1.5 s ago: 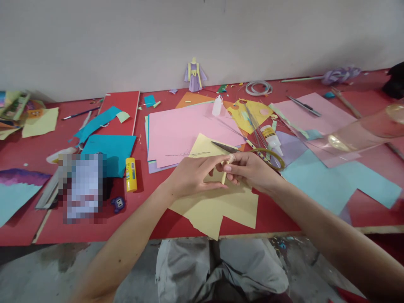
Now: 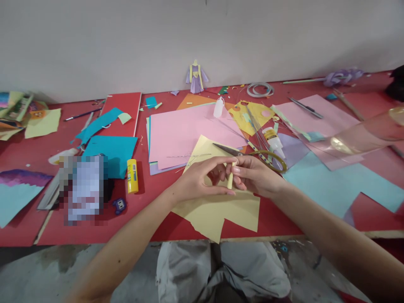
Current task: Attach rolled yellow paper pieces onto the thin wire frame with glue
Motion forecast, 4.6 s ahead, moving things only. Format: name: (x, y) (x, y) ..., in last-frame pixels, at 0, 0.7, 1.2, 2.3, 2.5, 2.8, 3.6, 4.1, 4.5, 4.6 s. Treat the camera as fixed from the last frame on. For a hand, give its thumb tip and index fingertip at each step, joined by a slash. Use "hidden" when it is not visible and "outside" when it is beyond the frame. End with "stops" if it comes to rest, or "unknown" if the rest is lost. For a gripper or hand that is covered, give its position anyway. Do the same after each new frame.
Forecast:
rolled yellow paper pieces: (230, 179) (231, 181) (228, 174) (226, 177) (226, 176) (223, 171) stops
white glue bottle with yellow label: (218, 109) (218, 109) (218, 109) (218, 110) (222, 111) (263, 111) (246, 148) (242, 149) stops
left hand: (236, 197)/(238, 161) (238, 198)/(238, 163) (232, 190)/(234, 161) (230, 193)/(231, 167) (229, 192)/(230, 166) (227, 185)/(226, 163) (228, 185)/(223, 164) stops
right hand: (232, 169)/(230, 175) (232, 170)/(230, 175) (230, 167)/(227, 170) (226, 112)/(216, 110) (228, 115)/(223, 108) (255, 113)/(265, 111) (236, 149)/(243, 149) (234, 150)/(241, 150) (240, 146)/(240, 148) (242, 143)/(240, 147)

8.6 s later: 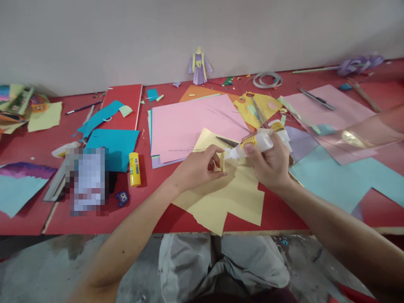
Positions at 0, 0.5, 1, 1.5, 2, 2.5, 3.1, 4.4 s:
rolled yellow paper pieces: (223, 162) (224, 163) (222, 161) (220, 159) (225, 165) (232, 169) (238, 184) (235, 182)
white glue bottle with yellow label: (252, 145) (253, 145) (253, 146) (250, 151) (247, 147) (245, 144) (242, 165) (236, 163)
left hand: (228, 176)/(224, 156) (228, 178)/(225, 157) (227, 176)/(224, 155) (226, 173)/(222, 152) (228, 179)/(226, 158) (231, 180)/(237, 160) (234, 192)/(242, 178) (234, 198)/(249, 175)
right hand: (244, 144)/(247, 143) (245, 143)/(248, 141) (244, 145)/(247, 143) (242, 150)/(241, 149) unknown

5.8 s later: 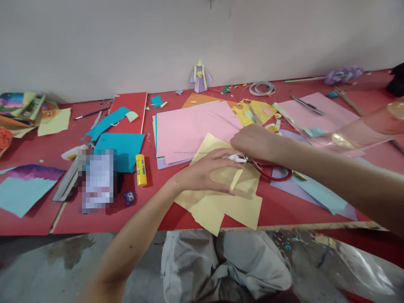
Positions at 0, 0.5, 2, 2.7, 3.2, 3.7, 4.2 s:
rolled yellow paper pieces: (236, 180) (235, 178) (234, 173) (222, 159) stops
white glue bottle with yellow label: (236, 159) (235, 158) (233, 154) (220, 144) stops
thin metal wire: hidden hidden (241, 139) (238, 145) stops
left hand: (235, 194)/(249, 171) (234, 194)/(248, 169) (235, 188)/(244, 164) (224, 167)/(227, 149) (219, 164)/(226, 148) stops
right hand: (245, 147)/(247, 153) (244, 147)/(246, 152) (239, 139)/(238, 138) (245, 148)/(246, 153) (245, 148)/(250, 158) (240, 151)/(247, 159) (241, 150)/(242, 156)

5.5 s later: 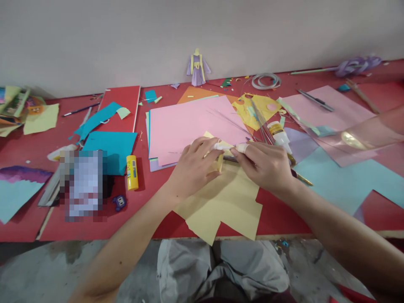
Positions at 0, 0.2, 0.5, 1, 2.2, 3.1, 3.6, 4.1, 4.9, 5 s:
rolled yellow paper pieces: (220, 162) (221, 163) (223, 164) (222, 165) (231, 171) (237, 177) (228, 164) (222, 158) stops
white glue bottle with yellow label: (220, 146) (220, 147) (220, 146) (222, 148) (228, 150) (233, 153) (238, 134) (251, 145) (248, 145) (247, 147)
thin metal wire: (231, 148) (231, 148) (233, 147) (234, 148) (253, 133) hidden hidden hidden hidden hidden
left hand: (222, 171)/(224, 153) (224, 173)/(225, 153) (226, 174)/(226, 153) (224, 174)/(227, 155) (233, 187)/(240, 159) (240, 201)/(251, 163) (234, 183)/(234, 151) (228, 169)/(228, 148) (231, 173)/(229, 150) (228, 170)/(228, 150)
right hand: (235, 151)/(244, 164) (234, 151)/(241, 162) (236, 149)/(240, 157) (236, 150)/(239, 157) (258, 129)/(258, 137) (226, 169)/(219, 149) (239, 142)/(237, 135) (224, 158)/(236, 155) (225, 164)/(235, 161) (223, 164)/(233, 162)

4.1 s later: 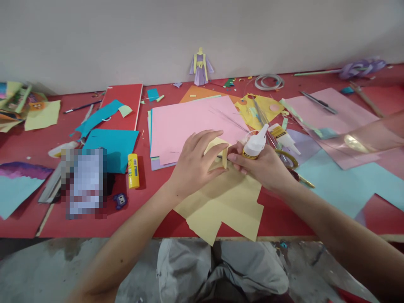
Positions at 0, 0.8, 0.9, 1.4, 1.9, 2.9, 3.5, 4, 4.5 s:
rolled yellow paper pieces: (225, 158) (227, 161) (226, 161) (225, 161) (228, 162) (234, 164) (235, 165) (228, 160) (231, 163)
left hand: (230, 169)/(231, 148) (233, 173)/(232, 151) (231, 170)/(231, 151) (232, 172)/(229, 152) (235, 177)/(231, 152) (243, 184)/(242, 151) (243, 185)/(242, 153) (237, 179)/(234, 148) (240, 183)/(237, 152)
right hand: (227, 158)/(239, 155) (228, 164)/(238, 161) (226, 164)/(236, 162) (223, 164)/(238, 163) (227, 166)/(241, 162) (234, 166)/(245, 162) (234, 168)/(243, 163) (234, 159)/(245, 159) (230, 168)/(245, 162)

